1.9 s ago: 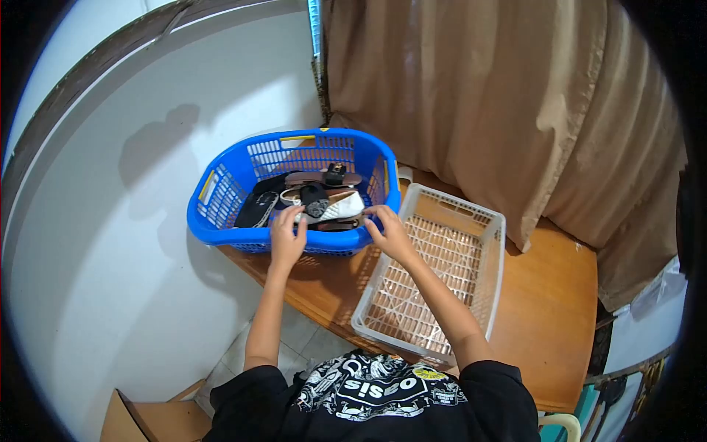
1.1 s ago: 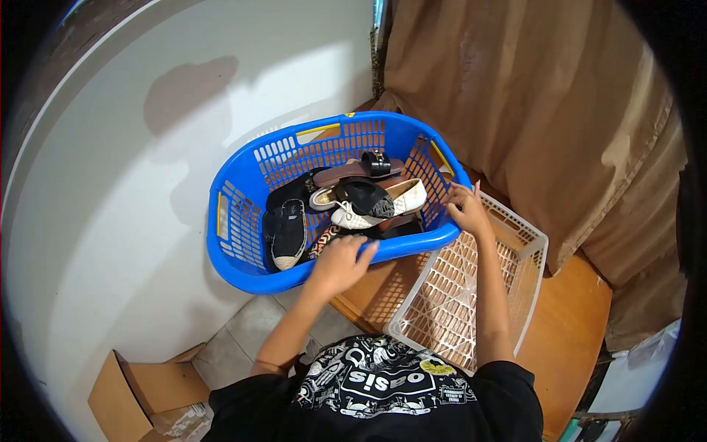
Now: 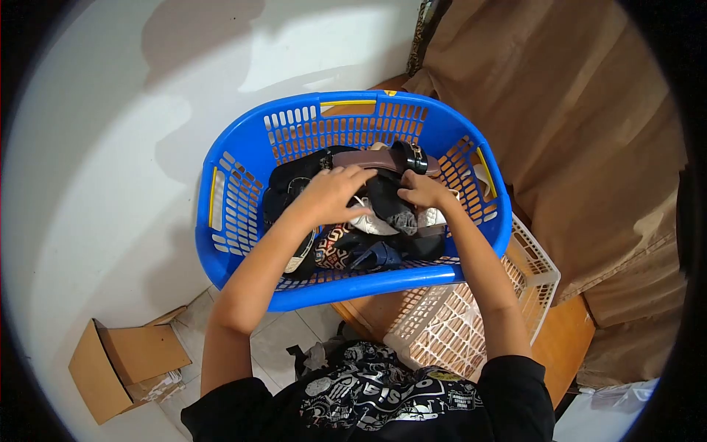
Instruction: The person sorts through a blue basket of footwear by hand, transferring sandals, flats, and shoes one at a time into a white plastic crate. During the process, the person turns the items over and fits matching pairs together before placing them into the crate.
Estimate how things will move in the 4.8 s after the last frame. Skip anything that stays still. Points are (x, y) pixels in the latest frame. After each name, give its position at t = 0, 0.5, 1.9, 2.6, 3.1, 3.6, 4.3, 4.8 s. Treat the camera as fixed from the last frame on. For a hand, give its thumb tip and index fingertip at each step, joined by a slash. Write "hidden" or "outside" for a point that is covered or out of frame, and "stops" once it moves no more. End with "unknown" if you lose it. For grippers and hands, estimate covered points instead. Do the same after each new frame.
black sandal with two brown straps: (420, 246) (420, 246) (420, 246) (435, 186) (438, 189) (438, 182) (433, 181) (426, 195)
black flip-flop: (293, 177) (293, 177) hidden hidden hidden hidden hidden (276, 190)
black flat with patterned toe: (390, 203) (362, 207) (315, 150) (313, 146) (300, 143) (258, 131) (345, 157) (321, 170)
white flat shoe: (400, 221) (405, 216) (327, 205) (329, 219) stops
left hand: (364, 206)/(369, 172) (353, 236)/(377, 201) (333, 155)/(315, 132) (331, 152)/(311, 130) (318, 146)/(300, 132) (274, 129)/(255, 122) (338, 170)/(334, 148) (270, 209)/(268, 206)
right hand: (398, 194)/(407, 183) (408, 173)/(404, 168) (405, 181)/(401, 177) (439, 157)/(441, 163) (449, 163)/(455, 174) (455, 154)/(460, 166) (437, 153)/(445, 164) (425, 163)/(432, 172)

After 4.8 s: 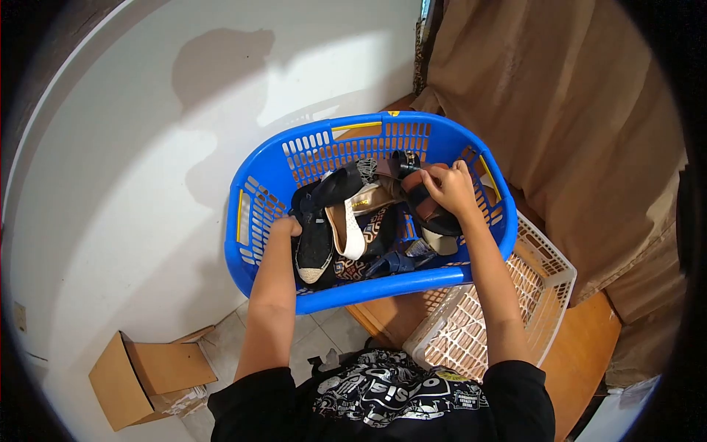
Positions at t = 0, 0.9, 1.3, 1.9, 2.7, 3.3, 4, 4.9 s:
black sandal with two brown straps: (426, 202) (451, 212) (456, 246) (472, 283) (486, 278) (499, 260) (379, 193) (381, 208)
black flip-flop: (298, 210) (270, 220) (270, 219) (281, 238) (329, 213) (385, 248) (373, 231) (377, 236)
left hand: (293, 227)/(292, 225) (304, 237)/(291, 235) (296, 242)/(287, 245) (283, 222)/(286, 223) (302, 185)/(304, 183) (378, 223)/(380, 219) (329, 192)/(310, 208) (344, 187)/(334, 208)
right hand: (425, 174)/(434, 181) (459, 182)/(464, 189) (484, 222)/(487, 223) (505, 271)/(506, 274) (530, 271)/(525, 281) (546, 255)/(540, 267) (392, 177)/(402, 191) (390, 206)/(409, 212)

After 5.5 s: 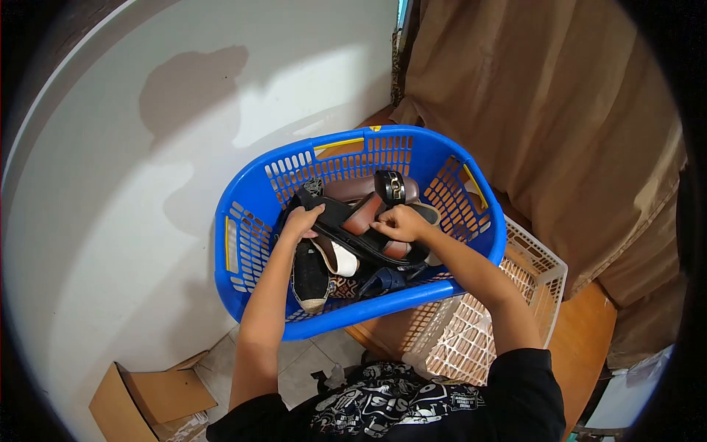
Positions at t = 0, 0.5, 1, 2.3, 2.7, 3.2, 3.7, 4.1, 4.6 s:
black sandal with two brown straps: (362, 227) (354, 212) (340, 193) (358, 180) (383, 171) (498, 233) (564, 292) (536, 283) (507, 282)
black flip-flop: (359, 246) (347, 231) (337, 213) (358, 204) (381, 206) (488, 272) (549, 310) (525, 301) (497, 299)
left hand: (323, 206)/(308, 219) (316, 184)/(303, 187) (284, 171)/(282, 182) (293, 171)/(294, 176) (308, 169)/(314, 182) (421, 208)/(420, 204) (537, 269)/(531, 273) (499, 257)/(498, 268) (470, 263)/(469, 276)
right hand: (376, 225)/(393, 232) (380, 210)/(393, 211) (404, 181)/(400, 192) (438, 162)/(414, 168) (475, 150)/(437, 153) (557, 269)/(552, 241) (591, 329)/(584, 309) (568, 313)/(564, 306) (527, 310)/(532, 307)

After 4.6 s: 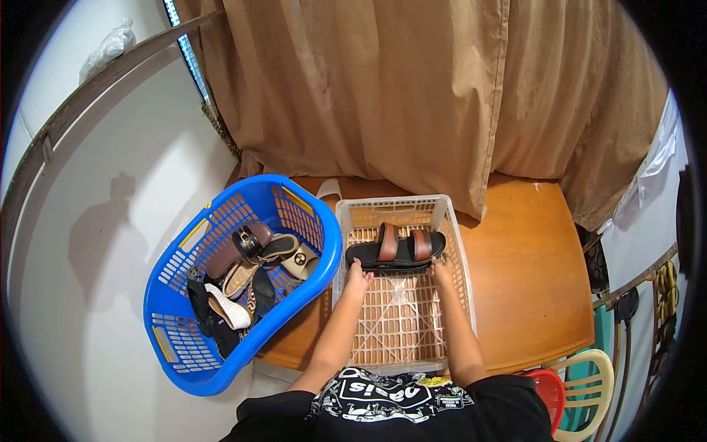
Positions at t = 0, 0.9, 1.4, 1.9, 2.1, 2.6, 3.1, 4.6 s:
left hand: (352, 253)/(361, 263) (369, 261)/(360, 263) (372, 260)/(359, 263) (368, 258)/(364, 254) (367, 260)/(361, 256) (367, 256)/(359, 253) (376, 247)/(366, 244) (247, 295)/(242, 290)
right hand: (432, 258)/(439, 250) (425, 266)/(426, 266) (417, 265)/(428, 251) (418, 262)/(429, 252) (417, 261)/(430, 251) (416, 262)/(428, 253) (399, 258)/(421, 236) (284, 263)/(277, 236)

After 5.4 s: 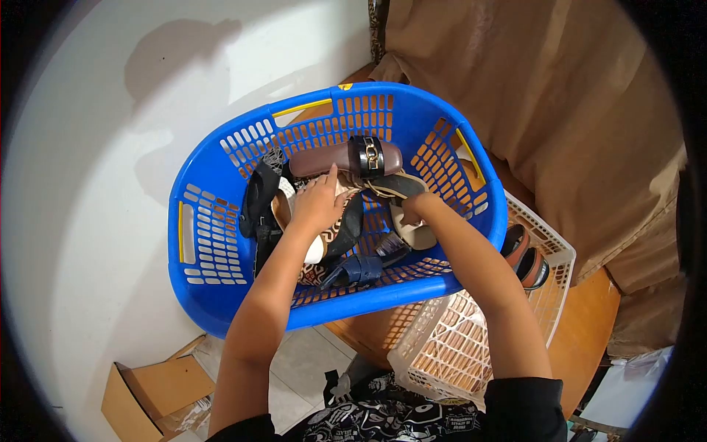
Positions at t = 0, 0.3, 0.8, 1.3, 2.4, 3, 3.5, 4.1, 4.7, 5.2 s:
beige slide with round buckle: (412, 224) (414, 204) (409, 205) (377, 172) (333, 158) (317, 158) (315, 145) (329, 149) (329, 131) (475, 237)
mauve slide with black chain strap: (347, 159) (347, 159) (347, 159) (347, 159) (359, 176) (361, 175) (370, 140) (373, 153) (381, 131) (529, 238)
left hand: (342, 195)/(331, 165) (346, 198)/(339, 165) (332, 212)/(322, 182) (324, 212)/(308, 184) (340, 159)/(313, 139) (280, 155)/(278, 146) (270, 154)/(270, 135) (283, 136)/(278, 127) (262, 124)/(269, 108) (384, 213)/(401, 161)
right hand: (404, 225)/(412, 217) (404, 188)/(419, 188) (401, 181)/(424, 197) (388, 138)/(379, 144) (376, 158)/(378, 163) (396, 165)/(392, 156) (407, 139)/(409, 131) (402, 146)/(404, 138) (414, 124)/(408, 116) (559, 223)/(563, 210)

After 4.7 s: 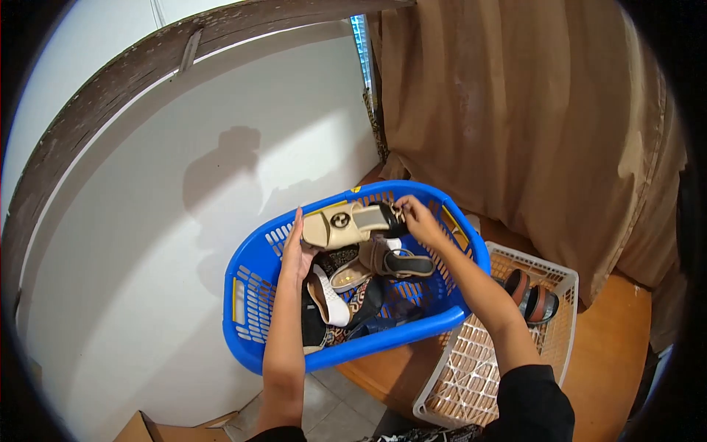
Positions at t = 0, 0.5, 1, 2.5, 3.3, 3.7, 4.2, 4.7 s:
beige slide with round buckle: (344, 223) (430, 263) (492, 367) (502, 329) (496, 327) (498, 329) (494, 334) (494, 334)
mauve slide with black chain strap: (380, 219) (494, 272) (534, 374) (529, 343) (521, 344) (523, 345) stops
left hand: (298, 220)/(302, 209) (371, 261)/(385, 233) (469, 365)/(480, 347) (482, 344)/(499, 314) (492, 338)/(497, 318) (497, 357)/(499, 322) (473, 345)/(473, 310) (294, 329)/(276, 304)
right hand: (404, 209)/(398, 204) (507, 244)/(511, 234) (542, 355)/(545, 351) (538, 331)/(540, 325) (530, 337)/(536, 329) (532, 336)/(538, 331) (507, 318)/(522, 299) (389, 294)/(387, 275)

